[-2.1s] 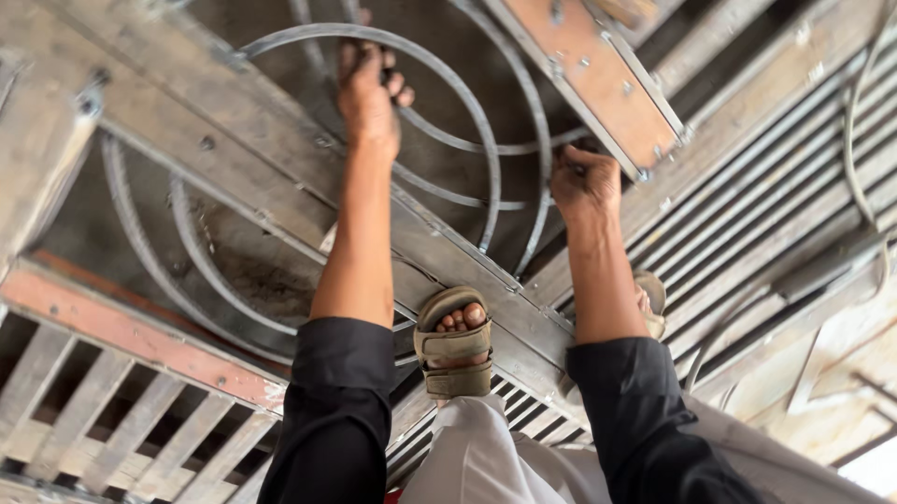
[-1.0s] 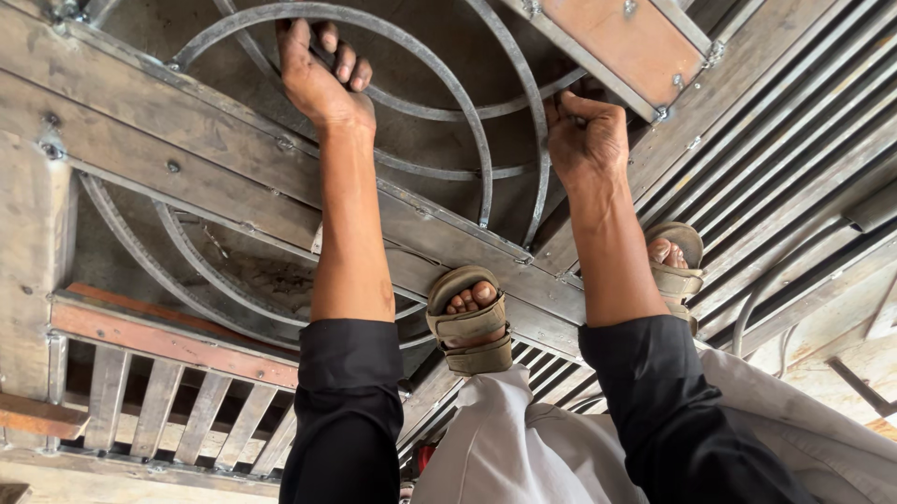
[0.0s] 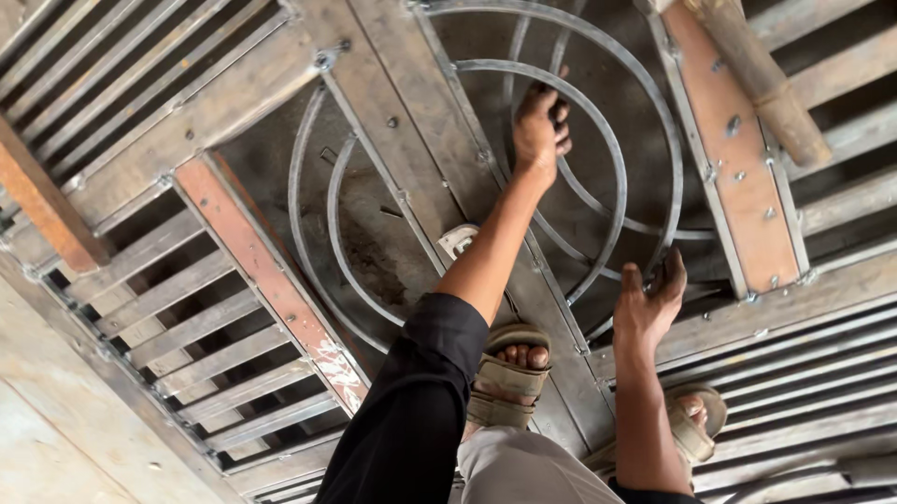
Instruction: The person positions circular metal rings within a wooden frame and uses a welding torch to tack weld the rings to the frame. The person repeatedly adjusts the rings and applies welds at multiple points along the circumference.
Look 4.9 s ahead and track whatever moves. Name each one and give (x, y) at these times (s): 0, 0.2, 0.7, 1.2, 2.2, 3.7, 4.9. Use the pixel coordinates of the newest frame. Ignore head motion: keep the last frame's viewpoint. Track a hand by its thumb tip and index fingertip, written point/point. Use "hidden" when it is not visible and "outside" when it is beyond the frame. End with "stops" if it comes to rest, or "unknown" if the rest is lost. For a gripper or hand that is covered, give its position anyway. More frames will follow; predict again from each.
white and blue tape measure: (458, 241) (458, 241) (458, 241) (458, 241) (562, 322) outside outside
curved metal half-ring: (556, 147) (558, 145) (553, 148) (552, 150) (556, 151) (582, 138) (588, 138)
left hand: (553, 89)/(564, 70) (551, 88)/(562, 66) (547, 88)/(560, 69) (544, 97)/(554, 79) (548, 99)/(561, 82) (576, 75)/(591, 55) (584, 83)/(604, 64)
right hand: (632, 267)/(675, 249) (627, 264)/(671, 247) (472, 322)/(494, 268) (458, 301)/(476, 257) (546, 347)/(567, 293) outside outside

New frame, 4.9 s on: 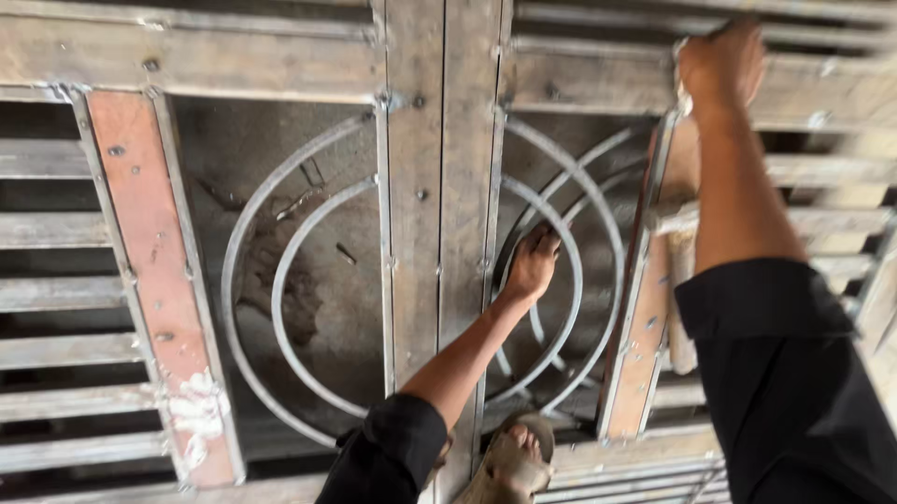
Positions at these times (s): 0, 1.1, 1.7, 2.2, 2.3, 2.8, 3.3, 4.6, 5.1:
white and blue tape measure: (684, 78) (667, 248) (653, 281) (625, 264) (625, 261) (642, 252) (638, 234) (567, 448) (566, 415)
left hand: (551, 239)/(569, 233) (550, 243)/(567, 233) (549, 244)/(567, 233) (548, 241)/(564, 231) (548, 240)/(564, 230) (544, 234)/(565, 228) (545, 240)/(561, 229) (540, 235)/(552, 228) (534, 236)/(547, 229)
right hand: (697, 56)/(706, 51) (641, 246)/(667, 232) (628, 268)/(646, 270) (629, 238)/(629, 245) (627, 236)/(629, 244) (634, 235)/(637, 241) (620, 231)/(638, 230) (557, 403)/(557, 398) (579, 400)/(577, 397)

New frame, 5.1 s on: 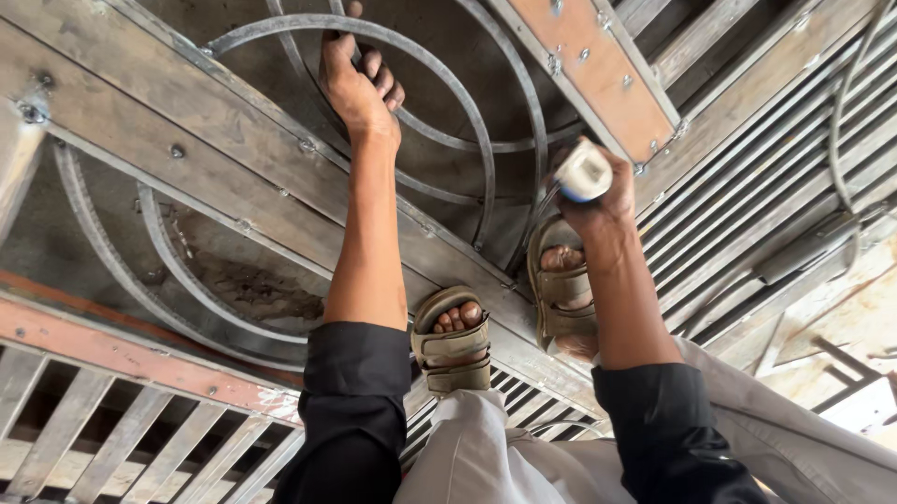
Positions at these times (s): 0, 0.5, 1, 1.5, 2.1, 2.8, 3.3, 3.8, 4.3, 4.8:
white and blue tape measure: (583, 172) (578, 165) (587, 160) (593, 157) (591, 170) (642, 207) (676, 115) (760, 145) (673, 148) outside
curved metal half-ring: (384, 95) (378, 94) (388, 100) (393, 94) (393, 104) (384, 103) (379, 97) (369, 102) (359, 97) (344, 101)
left hand: (339, 36)/(352, 6) (340, 35)/(352, 6) (348, 35)/(358, 10) (368, 8)/(354, 6) (379, 10)/(370, 25) (377, 10)/(373, 30) (368, 7)/(370, 25) (359, 11)/(362, 30) (348, 1)/(352, 27) outside/(335, 26)
right hand: (592, 141)/(584, 141) (587, 139)/(587, 146) (608, 136)/(598, 133) (602, 129)/(595, 131) (604, 142)/(596, 142) (675, 145)/(629, 146) (707, 78)/(679, 66) (769, 99)/(722, 84) (685, 110)/(667, 119) outside

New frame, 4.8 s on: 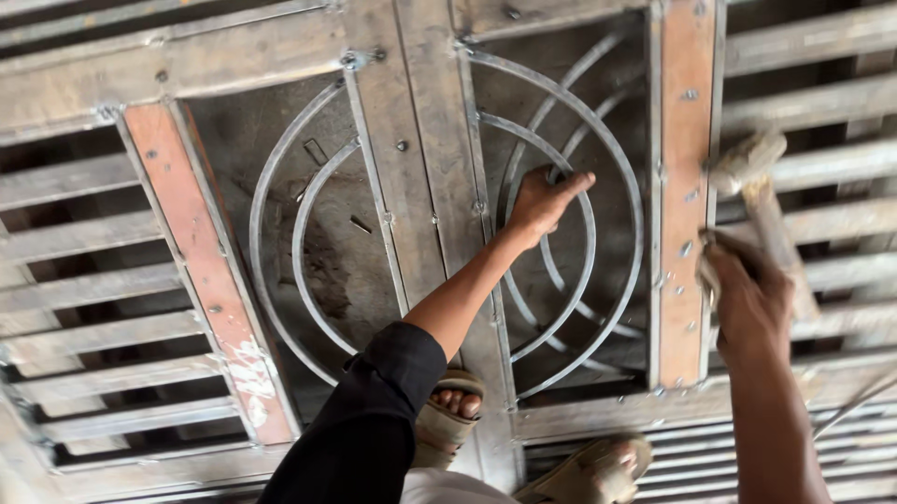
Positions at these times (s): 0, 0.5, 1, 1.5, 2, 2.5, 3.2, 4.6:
white and blue tape measure: (715, 269) outside outside (660, 3) (709, 75) (658, 209) (641, 162) (653, 153)
curved metal half-ring: (542, 227) (541, 226) (529, 221) (581, 214) (551, 214) (550, 219) stops
left hand: (589, 174)/(573, 188) (589, 174)/(578, 183) (577, 187)/(561, 190) (630, 179)/(619, 179) (597, 173)/(586, 181) (598, 174)/(585, 184) (598, 174)/(584, 180) (601, 173)/(579, 186)
right hand: (717, 254)/(715, 239) outside outside (505, 9)/outside (686, 67)/(699, 55) (638, 196)/(650, 187) (639, 152)/(641, 154) (651, 148)/(648, 145)

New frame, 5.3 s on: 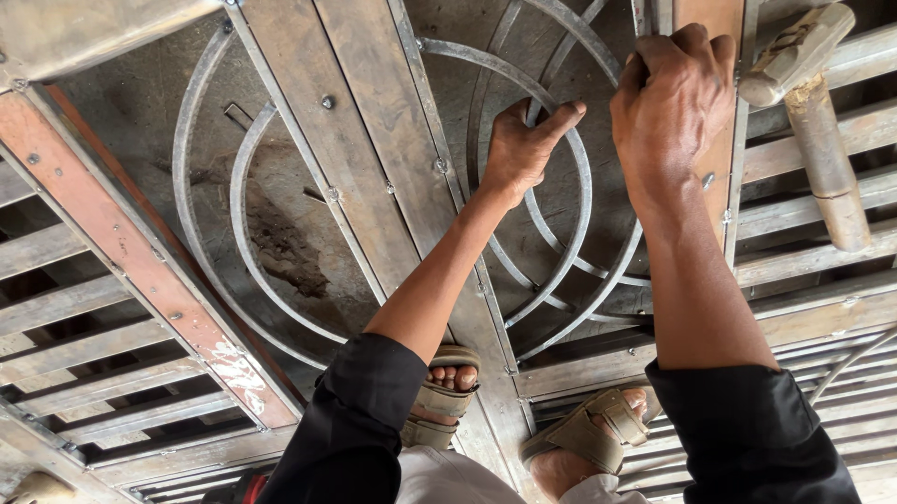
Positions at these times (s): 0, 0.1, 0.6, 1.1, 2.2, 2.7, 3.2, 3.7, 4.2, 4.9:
white and blue tape measure: (650, 70) (651, 70) (651, 69) (658, 67) (674, 399) (676, 386) stops
curved metal half-ring: (527, 171) (527, 171) (525, 169) (532, 166) (511, 159) (505, 146) (505, 144) (503, 144) (507, 147) (511, 146)
left hand: (582, 106)/(559, 124) (581, 105)/(557, 125) (582, 104)/(556, 123) (590, 102)/(565, 123) (539, 83)/(519, 111) (529, 73)/(516, 98) (527, 75)/(521, 87) (528, 78)/(514, 96) (536, 83)/(523, 100) (539, 79)/(523, 99)
right hand: (650, 68)/(644, 56) (650, 69)/(644, 58) (650, 72)/(642, 61) (655, 57)/(647, 50) (659, 382)/(664, 371) (666, 376)/(673, 362) stops

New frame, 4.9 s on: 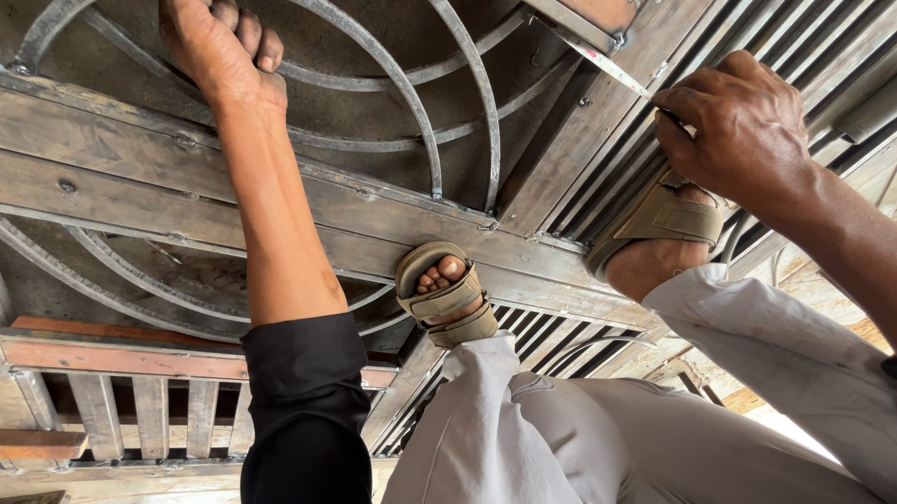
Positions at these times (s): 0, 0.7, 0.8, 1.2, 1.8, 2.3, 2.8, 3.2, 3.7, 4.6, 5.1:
white and blue tape measure: (683, 122) (682, 123) (684, 124) (684, 124) (682, 123) (680, 125) (681, 125) (685, 124) (758, 40) (773, 21) (773, 21)
right hand: (662, 123)/(670, 101) (661, 123)/(671, 103) (663, 121)/(672, 103) (663, 122)/(672, 105) (663, 122)/(673, 103) (660, 125)/(668, 105) (663, 121)/(671, 106) (664, 125)/(672, 107) (734, 30)/outside (530, 24)/(530, 2) (527, 21)/(529, 8)

